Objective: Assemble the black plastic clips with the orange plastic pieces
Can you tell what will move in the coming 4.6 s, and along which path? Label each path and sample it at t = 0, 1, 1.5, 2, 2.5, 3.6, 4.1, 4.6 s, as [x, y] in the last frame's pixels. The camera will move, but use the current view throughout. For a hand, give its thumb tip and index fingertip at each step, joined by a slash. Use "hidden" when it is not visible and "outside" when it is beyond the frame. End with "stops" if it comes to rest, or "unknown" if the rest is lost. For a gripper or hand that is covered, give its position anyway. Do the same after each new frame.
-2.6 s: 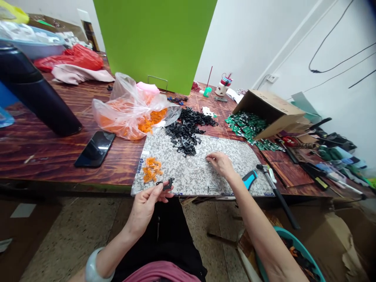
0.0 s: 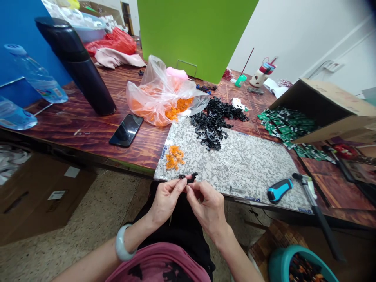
black plastic clip: [189, 178] [186, 184] [184, 190] [187, 189] [187, 187] [185, 182] stops
left hand: [187, 181]/[194, 187] [186, 188]/[190, 197] [186, 195]/[184, 210] [184, 190]/[189, 195] [183, 187]/[188, 190] [181, 184]/[186, 183] [181, 183]/[187, 187] [181, 184]/[184, 193]
right hand: [191, 189]/[188, 194] [191, 188]/[194, 193] [189, 196]/[195, 195] [191, 195]/[196, 193] [189, 192]/[191, 187] [187, 188]/[188, 176] [188, 187]/[185, 182] [186, 192]/[182, 195]

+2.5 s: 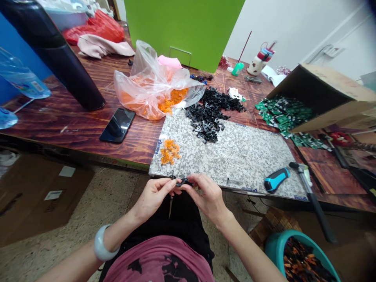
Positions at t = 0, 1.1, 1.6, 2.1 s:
black plastic clip: [183, 182] [180, 177] stops
left hand: [178, 182]/[184, 185] [176, 179]/[182, 177] [176, 178]/[182, 182] [176, 179]/[180, 188]
right hand: [185, 186]/[186, 181] [182, 183]/[182, 171] [183, 182]/[180, 177] [181, 186]/[177, 190]

